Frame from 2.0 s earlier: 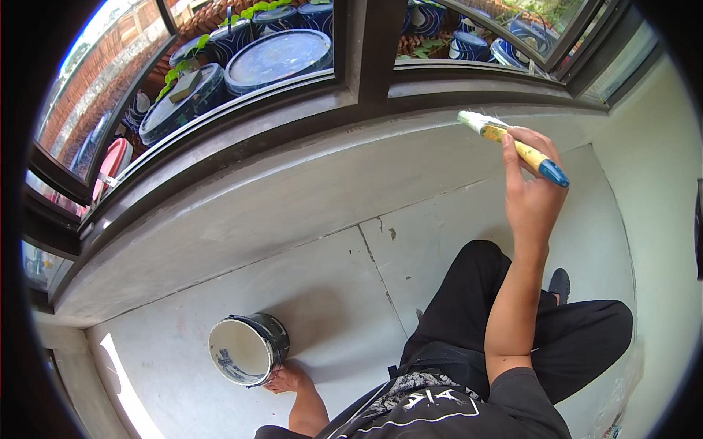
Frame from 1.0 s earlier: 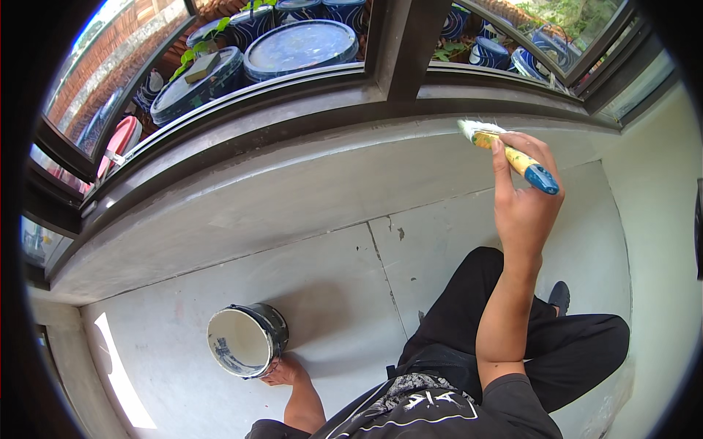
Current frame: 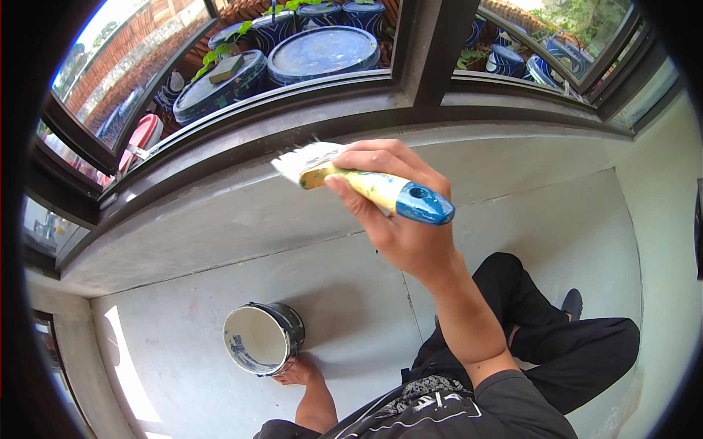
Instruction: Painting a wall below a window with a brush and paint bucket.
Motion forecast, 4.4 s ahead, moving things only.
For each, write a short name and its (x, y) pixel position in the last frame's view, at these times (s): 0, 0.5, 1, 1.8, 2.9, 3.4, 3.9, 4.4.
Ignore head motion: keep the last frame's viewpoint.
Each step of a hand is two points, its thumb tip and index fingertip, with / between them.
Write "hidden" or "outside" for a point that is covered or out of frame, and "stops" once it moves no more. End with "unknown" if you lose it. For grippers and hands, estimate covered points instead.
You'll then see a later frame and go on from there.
paintbrush with yellow and blue handle: (357, 181) (481, 163) (434, 181) (575, 151) (554, 154) (601, 150) (462, 202) (514, 201)
right hand: (338, 182)/(344, 167) (471, 157)/(479, 151) (430, 180)/(440, 168) (575, 149)/(578, 147) (556, 152)/(553, 148) (604, 145)/(604, 147) (456, 198)/(466, 198) (514, 203)/(520, 200)

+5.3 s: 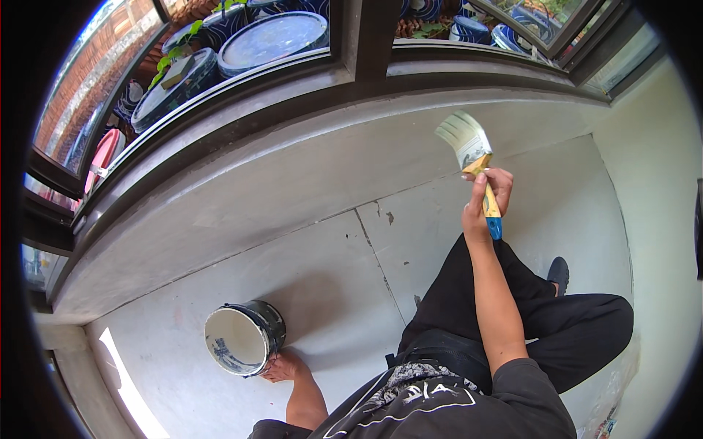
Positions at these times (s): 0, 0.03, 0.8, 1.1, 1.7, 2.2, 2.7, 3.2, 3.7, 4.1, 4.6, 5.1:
paintbrush with yellow and blue handle: (479, 172) (490, 169) (425, 177) (447, 181) (408, 203) (303, 259) (488, 186) (229, 296) (440, 235) (270, 293) (140, 323) outside
left hand: (267, 352)/(256, 363) (267, 351)/(256, 363) (269, 352)/(257, 364) (267, 353)/(256, 363) (268, 354)/(258, 363) (268, 356)/(258, 364) (272, 351)/(259, 362) (268, 353)/(259, 363) (245, 364)/(247, 367) (240, 401)/(246, 404) (247, 398)/(252, 401) (246, 384)/(243, 387)
right hand: (478, 176)/(485, 172) (487, 175)/(492, 171) (425, 185)/(433, 179) (443, 183)/(451, 179) (409, 212)/(412, 204) (313, 276)/(308, 269) (476, 189)/(482, 185) (244, 304)/(237, 298) (450, 245)/(448, 243) (289, 302)/(279, 304) (130, 307)/(119, 309) (151, 432)/(142, 437)

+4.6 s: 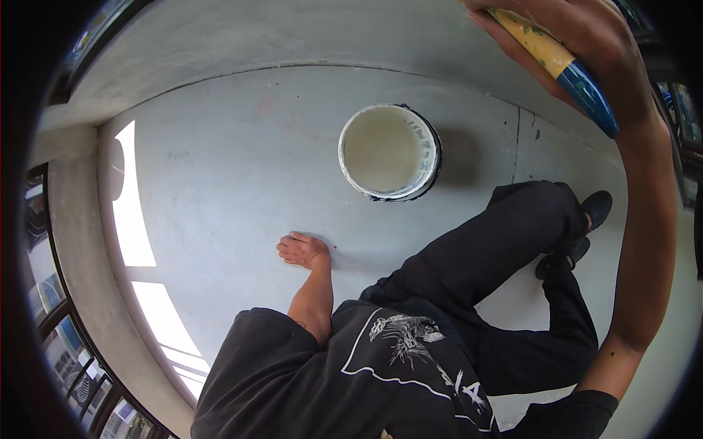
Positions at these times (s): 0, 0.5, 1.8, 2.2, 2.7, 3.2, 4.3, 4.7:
paintbrush with yellow and blue handle: (538, 46) (522, 320) (604, 270) (507, 202) (405, 153) (382, 139) (362, 151) (396, 134)
left hand: (292, 232)/(293, 238) (302, 215)/(293, 218) (300, 19)/(287, 35) (345, 48)/(329, 64) (310, 137)/(306, 138) (343, 120)/(336, 123) stops
right hand: (492, 9)/outside (460, 265)/(444, 299) (587, 274)/(597, 271) (508, 205)/(514, 196) (402, 151)/(410, 148) (379, 147)/(384, 137) (362, 158)/(370, 146) (396, 144)/(402, 131)

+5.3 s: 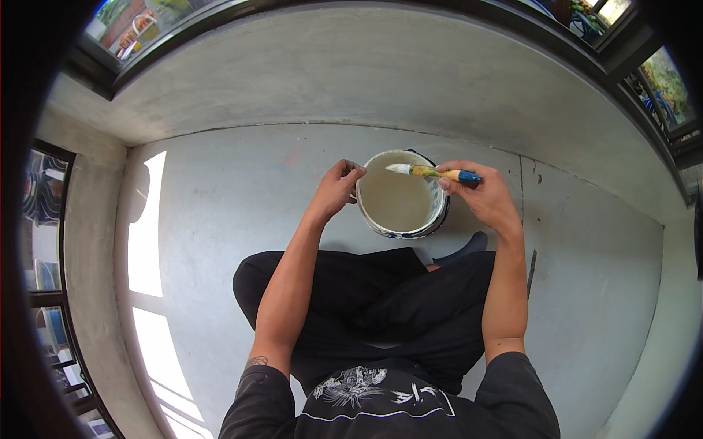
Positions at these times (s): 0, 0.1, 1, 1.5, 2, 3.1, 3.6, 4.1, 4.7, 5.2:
paintbrush with yellow and blue handle: (431, 172) (435, 175) (448, 169) (482, 169) (441, 167) (371, 136) (422, 71) (530, 137) (334, 82) (521, 137)
paint bucket: (401, 194) (401, 194) (400, 192) (399, 193) (388, 183) (347, 159) (346, 159) (345, 157) (321, 176) (321, 176)
left hand: (363, 169)/(362, 173) (362, 168)/(362, 173) (359, 169)/(356, 174) (361, 170)/(358, 174) (346, 165)/(342, 171) (314, 156)/(305, 165) (315, 159)/(302, 163) (310, 164)/(299, 164) (245, 170)/(241, 174) (264, 158)/(259, 171)
right hand: (440, 181)/(443, 176) (440, 185)/(445, 179) (455, 166)/(461, 167) (493, 156)/(493, 159) (453, 161)/(450, 157) (387, 151)/(395, 146) (433, 82)/(427, 90) (515, 141)/(510, 144) (328, 114)/(341, 108) (520, 151)/(523, 154)

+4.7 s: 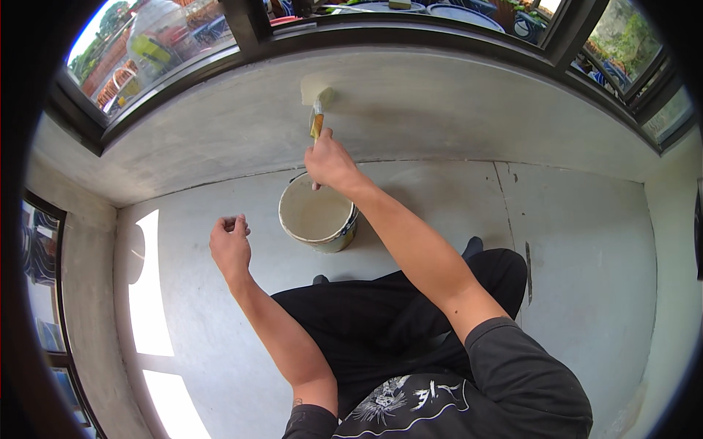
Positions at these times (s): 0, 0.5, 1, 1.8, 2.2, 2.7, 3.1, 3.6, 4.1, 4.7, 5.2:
paintbrush with yellow and blue handle: (317, 123) (490, 141) (378, 115) (412, 120) (474, 115) (293, 107) (499, 108) (487, 103) (508, 112) (490, 111) (443, 106)
left hand: (246, 216)/(241, 221) (264, 202)/(259, 215) (237, 209)/(243, 215) (250, 204)/(249, 214) (259, 196)/(264, 203) (265, 206)/(262, 211) (267, 201)/(264, 204) (266, 197)/(266, 200) (266, 219)/(250, 197) (584, 370)/(596, 359) (548, 370)/(555, 354)
right hand: (317, 154)/(327, 147) (492, 154)/(495, 156) (368, 134)/(383, 128) (416, 141)/(423, 134) (466, 131)/(475, 125) (309, 132)/(317, 114) (504, 130)/(506, 119) (486, 123)/(495, 112) (511, 132)/(514, 122) (492, 126)/(499, 118) (465, 132)/(462, 119)

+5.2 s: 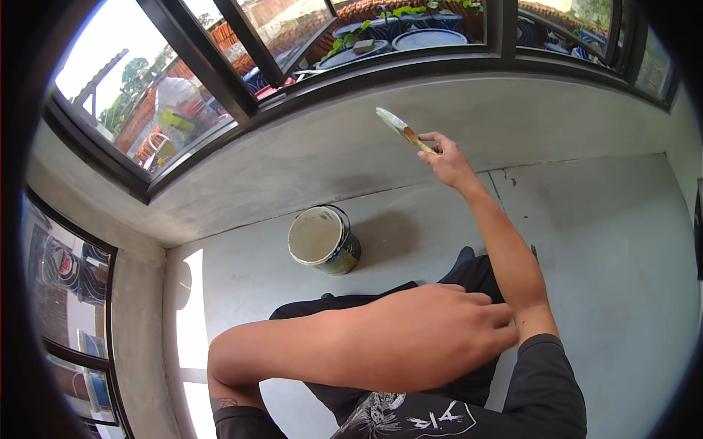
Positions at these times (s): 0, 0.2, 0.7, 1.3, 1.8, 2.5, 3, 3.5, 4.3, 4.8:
paintbrush with yellow and blue handle: (408, 133) (501, 114) (471, 112) (551, 113) (457, 116) (492, 117) (508, 109) (521, 117) (481, 155) (526, 177)
left hand: (480, 359)/(491, 343) (368, 293)/(366, 286) (334, 265)/(330, 276) (328, 261)/(327, 273) (325, 260)/(325, 271) (324, 257)/(324, 269) (326, 258)/(326, 269) (325, 259)/(325, 269) (316, 256)/(317, 267) (313, 259)/(315, 269)
right hand: (430, 150)/(430, 139) (505, 132)/(505, 125) (478, 135)/(484, 124) (549, 127)/(553, 122) (468, 138)/(471, 128) (493, 133)/(501, 126) (504, 124)/(512, 120) (514, 128)/(517, 128) (488, 163)/(486, 160) (522, 183)/(523, 183)

